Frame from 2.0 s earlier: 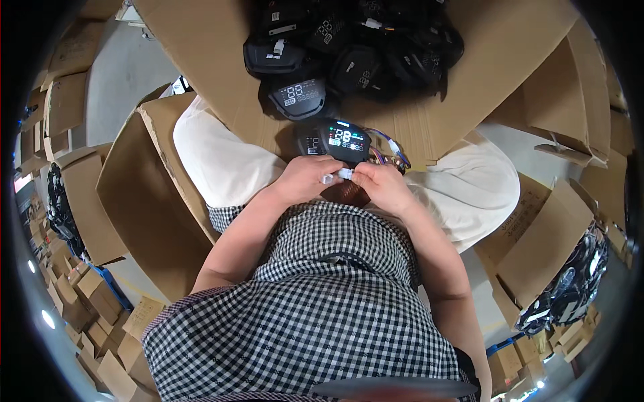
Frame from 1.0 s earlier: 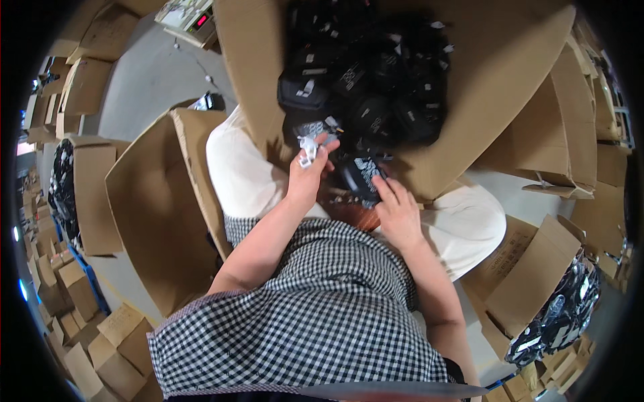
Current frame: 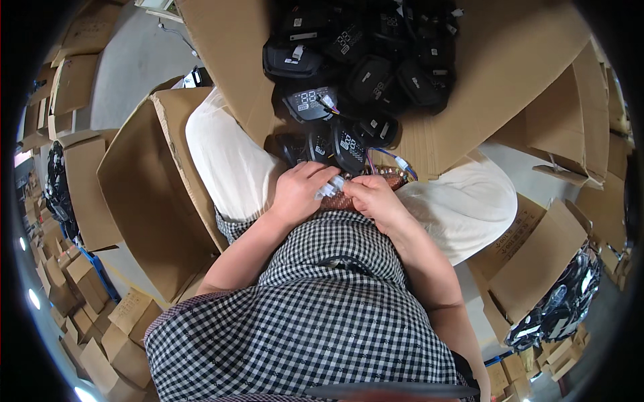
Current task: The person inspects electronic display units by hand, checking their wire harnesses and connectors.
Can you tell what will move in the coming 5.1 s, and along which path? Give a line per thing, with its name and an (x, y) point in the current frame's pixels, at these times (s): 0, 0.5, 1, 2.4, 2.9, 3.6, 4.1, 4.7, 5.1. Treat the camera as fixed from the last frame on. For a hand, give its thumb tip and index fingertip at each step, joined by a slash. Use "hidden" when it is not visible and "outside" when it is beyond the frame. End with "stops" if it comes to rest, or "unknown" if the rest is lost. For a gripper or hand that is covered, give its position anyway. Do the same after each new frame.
multicolored test cable with white plug: (387, 161) (383, 154) (390, 149) (403, 175) (379, 138) (332, 87) (431, 100) (371, 139) (409, 114)
bunch of black display units: (307, 147) (298, 153) (301, 148) (310, 148) (277, 133) (214, 220) hidden hidden hidden
black display unit: (349, 147) (347, 158) (346, 155) (342, 149) (285, 101) hidden hidden hidden hidden
black display unit: (376, 127) (376, 127) (382, 117) (382, 157) (293, 70) hidden hidden hidden hidden
black display unit: hidden hidden hidden hidden hidden hidden (413, 91) (346, 145) (326, 146)
left hand: (328, 189)/(335, 170) (322, 197)/(321, 190) (333, 187)/(329, 179) (338, 202)/(346, 192) (186, 159)/(185, 131) (210, 203)/(208, 200) (165, 157)/(158, 149) (299, 92)/(315, 86) (308, 141)/(310, 134)
right hand: (343, 184)/(346, 198) (377, 137)/(379, 146) (372, 114)/(372, 112) (352, 208)/(352, 212) (433, 92)/(430, 93) (342, 93)/(347, 87) (441, 92)/(439, 89) (390, 138)/(383, 131) (423, 127)/(410, 125)

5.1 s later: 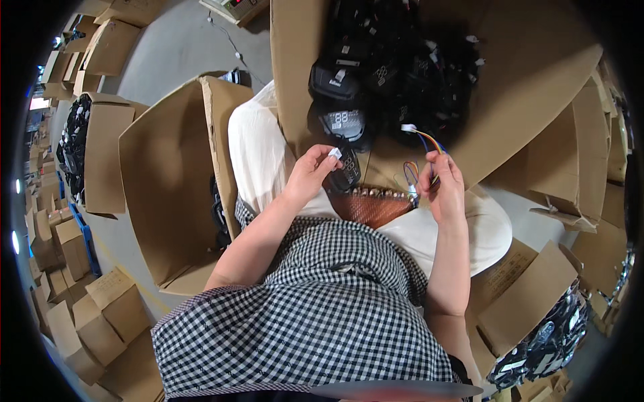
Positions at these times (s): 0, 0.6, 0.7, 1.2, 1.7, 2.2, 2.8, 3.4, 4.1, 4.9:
multicolored test cable with white plug: (428, 146) (399, 176) (404, 176) (406, 172) (401, 177) (399, 168) (401, 172) (418, 183) (414, 160) (391, 158)
black display unit: (343, 168) (345, 172) (347, 181) (329, 176) (334, 168) (341, 169) (337, 169) (342, 178) hidden hidden
black display unit: hidden hidden hidden hidden hidden hidden hidden (423, 123) (369, 163) (356, 184)
left hand: (334, 157)/(337, 151) (337, 154)/(337, 147) (340, 162)/(339, 152) (335, 167)/(340, 162) (336, 191)/(343, 184) (345, 189)/(351, 180) (340, 197)/(343, 189) (345, 172)/(348, 165) (350, 151)/(360, 155) (359, 129)/(367, 134)
right hand: (438, 158)/(427, 156) (357, 186)/(354, 174) (349, 173)/(346, 165) (354, 172)/(355, 171) (349, 193)/(347, 197) (360, 189)/(356, 194) (346, 195)/(349, 208) (421, 136)/(423, 137) (417, 164)/(405, 161) (368, 160)/(365, 161)

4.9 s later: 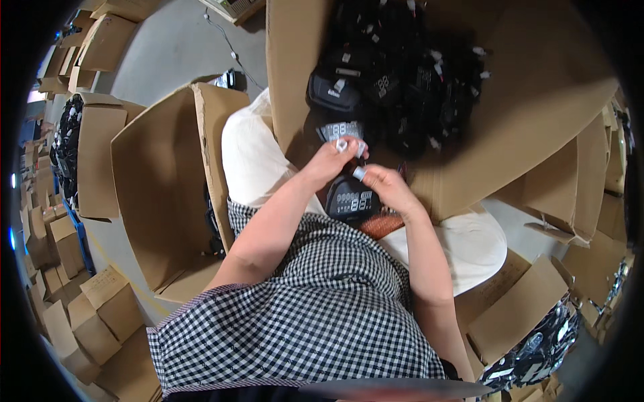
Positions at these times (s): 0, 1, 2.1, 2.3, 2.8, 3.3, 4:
multicolored test cable with white plug: (387, 173) (405, 191) (395, 191) (406, 191) (410, 192) (410, 192) hidden
black display unit: hidden hidden (352, 161) (355, 166) stops
left hand: (356, 143)/(364, 148) (363, 165)/(363, 162) (348, 138)/(354, 137) (355, 145)/(360, 140) (363, 152)/(367, 151) (364, 156)/(368, 157) (360, 154)/(357, 152)
right hand: (364, 175)/(361, 175) (386, 159)/(388, 166) (386, 203)/(381, 204) (401, 173)/(397, 182) (390, 151)/(392, 153) (379, 159)/(380, 167) (393, 134)/(392, 132)

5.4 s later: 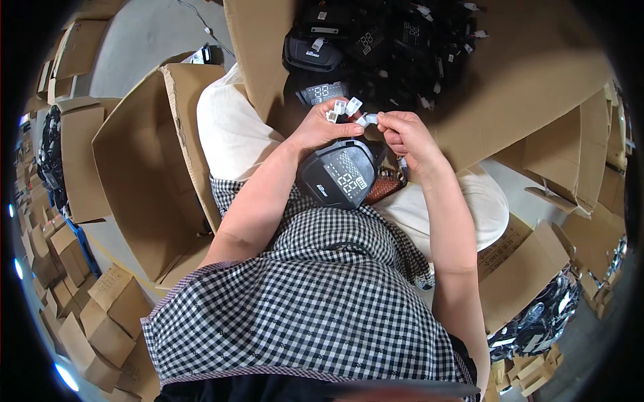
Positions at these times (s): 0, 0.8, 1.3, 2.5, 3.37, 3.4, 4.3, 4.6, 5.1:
multicolored test cable with white plug: (397, 156) (404, 145) (396, 141) (398, 154) (402, 156) (402, 154) (396, 149) (396, 147) (406, 142)
black display unit: hidden (355, 149) (147, 187) hidden hidden hidden hidden hidden hidden
black display unit: hidden (343, 163) (150, 198) hidden hidden hidden hidden hidden hidden
black display unit: (338, 174) (332, 187) (153, 210) hidden hidden hidden hidden hidden hidden
black display unit: hidden hidden (398, 99) (341, 162) (336, 165) (334, 165) (342, 172) (339, 165) (334, 168)
black display unit: hidden hidden hidden hidden hidden hidden (386, 125) (370, 120) (373, 118)
left hand: (361, 128)/(358, 114) (326, 133)/(326, 115) (112, 198)/(110, 187) (356, 109)/(363, 105) (356, 119)/(358, 126) (355, 118)/(356, 124) (370, 158)/(389, 147) (368, 137)/(374, 133) (355, 148)/(362, 143)
right hand: (380, 115)/(384, 129) (411, 111)/(406, 118) (409, 102)/(406, 103) (380, 105)/(383, 108) (380, 116)/(379, 120) (390, 107)/(391, 110) (388, 157)/(382, 155) (400, 147)/(394, 151) (368, 154)/(368, 161)

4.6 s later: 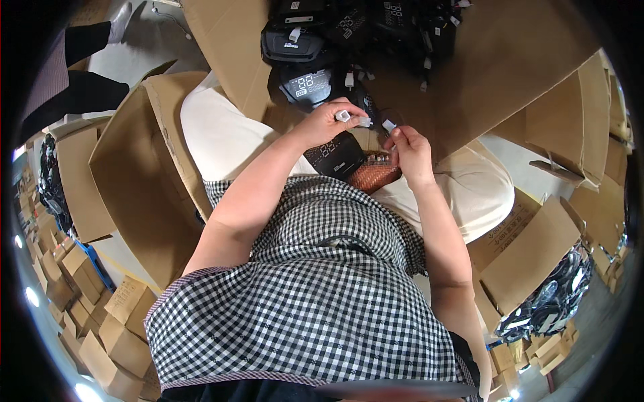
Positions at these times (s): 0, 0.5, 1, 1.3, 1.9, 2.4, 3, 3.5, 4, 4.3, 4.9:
multicolored test cable with white plug: (389, 131) (400, 125) (383, 124) (382, 125) (403, 129) (396, 124) (412, 129) (390, 124) (389, 145) stops
black display unit: (334, 154) (329, 158) (328, 164) (332, 165) (333, 165) (330, 159) (355, 150) (327, 164) (317, 166) (322, 163) (329, 167)
black display unit: (360, 106) (363, 104) (367, 115) (361, 115) (350, 104) hidden hidden (334, 106) (332, 112) (335, 110) (340, 107)
black display unit: hidden hidden (370, 78) (372, 89) (366, 113) hidden hidden (353, 121) (351, 124) (353, 120) (355, 109)
black display unit: hidden hidden hidden hidden hidden hidden hidden hidden (385, 73) (381, 77) (383, 119)
left hand: (360, 123)/(366, 118) (349, 135)/(356, 130) (353, 150)/(351, 137) (356, 148)/(353, 140) (354, 145)/(361, 133) (359, 134)/(365, 122) (390, 127)/(394, 117) (336, 156)/(348, 140) (335, 156)/(337, 142) (347, 136)/(346, 128) (346, 147)/(367, 131)
right hand: (393, 130)/(388, 135) (362, 140)/(364, 147) (358, 74)/(355, 81) (363, 91)/(366, 96) (372, 160)/(367, 157) (394, 134)/(393, 133) (421, 123)/(420, 131) (363, 161)/(365, 160) (370, 86)/(373, 87) (372, 86)/(375, 88) (359, 165)/(359, 161)

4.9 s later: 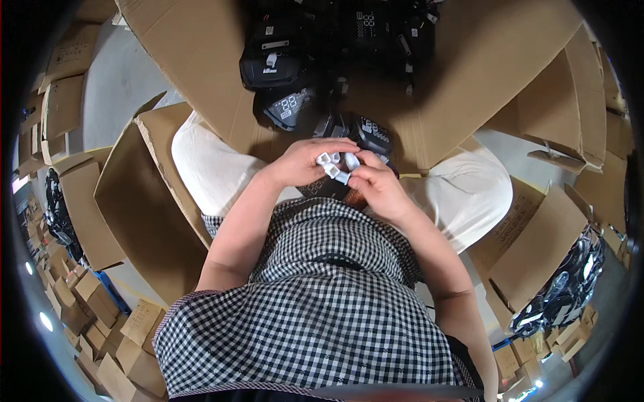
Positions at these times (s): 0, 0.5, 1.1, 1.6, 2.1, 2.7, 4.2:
multicolored test cable with white plug: (380, 163) (358, 156) (352, 163) (352, 157) (365, 138) (357, 119) (414, 159)
black display unit: (322, 188) (325, 182) (327, 189) (265, 151) (181, 213) hidden hidden
black display unit: (327, 128) (328, 122) (327, 122) (269, 130) hidden hidden hidden
black display unit: (342, 128) (339, 126) (341, 128) (279, 119) hidden hidden hidden
black display unit: (370, 135) (370, 138) (370, 140) (300, 110) hidden hidden hidden
black display unit: hidden hidden hidden hidden hidden outside (343, 119)
left hand: (337, 166)/(355, 148) (341, 161)/(349, 151) (338, 163)/(339, 158) (200, 138)/(191, 130) (174, 208)/(168, 206) outside (339, 110)/(337, 110)
right hand: (351, 183)/(351, 179) (361, 161)/(361, 173) (359, 162)/(357, 175) (344, 189)/(348, 204) (361, 156)/(362, 170) (366, 123)/(368, 125) (407, 181)/(398, 194)

